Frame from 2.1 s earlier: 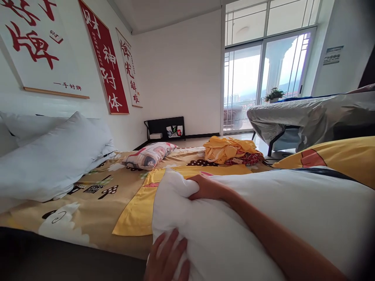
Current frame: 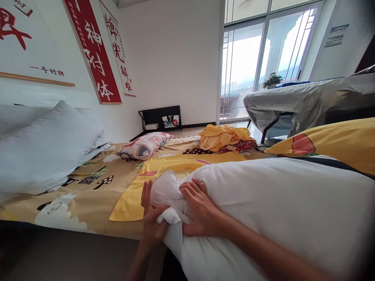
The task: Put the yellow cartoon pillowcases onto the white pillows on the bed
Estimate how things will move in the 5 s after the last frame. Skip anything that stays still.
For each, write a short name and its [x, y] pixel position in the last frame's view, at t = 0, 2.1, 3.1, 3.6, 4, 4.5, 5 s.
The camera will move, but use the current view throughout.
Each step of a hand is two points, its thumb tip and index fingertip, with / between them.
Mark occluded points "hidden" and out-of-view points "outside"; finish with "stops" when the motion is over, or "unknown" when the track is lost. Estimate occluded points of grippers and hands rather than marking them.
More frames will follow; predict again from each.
white pillow: [264, 215] hidden [227, 133] [226, 130] [232, 157] [232, 164] [228, 163]
yellow cartoon pillowcase: [141, 187] [181, 190] [178, 187] [178, 187] [178, 187] [181, 193] [177, 194]
left hand: [167, 212]/[171, 213] [196, 189]/[196, 189] [227, 163]/[224, 154] [216, 157]/[222, 154] unknown

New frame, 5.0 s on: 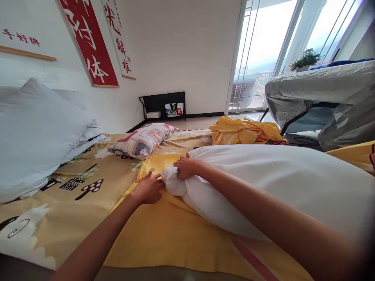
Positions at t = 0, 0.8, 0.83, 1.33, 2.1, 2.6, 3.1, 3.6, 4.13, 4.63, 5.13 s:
white pillow: [270, 187] [269, 183] [269, 184] [271, 186] [284, 193] [289, 195] [296, 198] [290, 195] [289, 190] [296, 196] [293, 191]
yellow cartoon pillowcase: [185, 230] [183, 227] [183, 227] [180, 225] [187, 233] [187, 238] [190, 238] [193, 234] [200, 233] [201, 244] [199, 237]
left hand: [158, 192]/[165, 191] [162, 179]/[172, 176] [162, 180]/[170, 178] [155, 188]/[153, 191] [176, 170]/[175, 172] [179, 174]/[178, 172] [184, 166]/[184, 169] [179, 160]/[185, 165] [178, 166]/[185, 161] [183, 206]/[186, 206] [179, 200]/[184, 191]
right hand: [180, 176]/[177, 174] [185, 179]/[179, 177] [185, 177]/[180, 175] [194, 170]/[189, 169] [186, 188]/[178, 178] unknown

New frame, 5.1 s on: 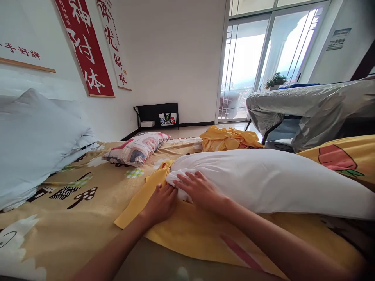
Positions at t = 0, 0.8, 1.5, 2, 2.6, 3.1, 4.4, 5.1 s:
white pillow: [261, 183] [267, 175] [272, 168] [278, 191] [276, 207] [281, 206] [269, 213] [275, 223]
yellow cartoon pillowcase: [190, 229] [196, 232] [213, 228] [205, 217] [187, 217] [179, 207] [177, 218] [170, 229]
left hand: [173, 200]/[178, 192] [181, 194]/[176, 199] [201, 206]/[192, 212] [213, 182]/[205, 187] [174, 242]/[180, 231] [202, 230]/[207, 227] [201, 244]/[202, 262] [143, 229]/[155, 226]

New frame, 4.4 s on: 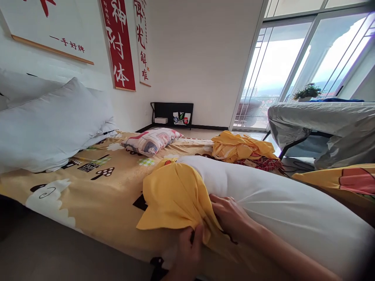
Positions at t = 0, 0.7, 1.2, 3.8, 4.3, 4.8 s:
white pillow: [270, 215] [272, 220] [275, 214] [249, 219] stops
yellow cartoon pillowcase: [182, 203] [175, 209] [187, 215] [174, 216] [175, 215] [170, 226]
left hand: [201, 226]/[199, 242] [153, 205]/[162, 206] unknown
right hand: [212, 213]/[207, 216] [190, 215]/[193, 215] [213, 204]/[212, 204] [149, 239]/[157, 244] [154, 251]/[161, 255] [139, 212]/[134, 214]

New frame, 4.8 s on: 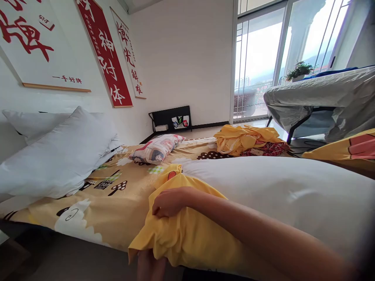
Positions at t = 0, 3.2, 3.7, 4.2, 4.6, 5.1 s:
white pillow: [267, 203] [257, 200] stops
right hand: [159, 216]/[155, 219] [158, 216]/[154, 216] [157, 210]/[148, 216] [156, 219]/[152, 218] [154, 223]/[159, 227] [153, 223]/[160, 228]

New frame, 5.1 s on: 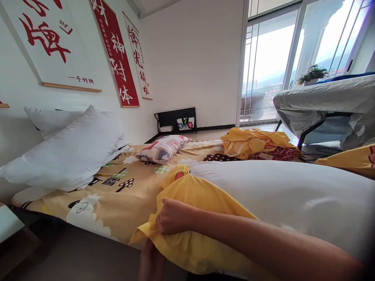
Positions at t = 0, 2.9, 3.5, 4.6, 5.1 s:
white pillow: [270, 205] [323, 208] [311, 199] [297, 199] [286, 200]
yellow cartoon pillowcase: [196, 222] [214, 199] [210, 195] [212, 204] [210, 203]
left hand: [157, 230]/[158, 221] [174, 173]/[168, 173] [170, 154]/[167, 152] [194, 213]/[188, 206] [193, 211]/[191, 214]
right hand: [163, 220]/[168, 225] [233, 184]/[236, 195] [253, 199]/[253, 196] [250, 196]/[238, 191] [270, 222]/[241, 195]

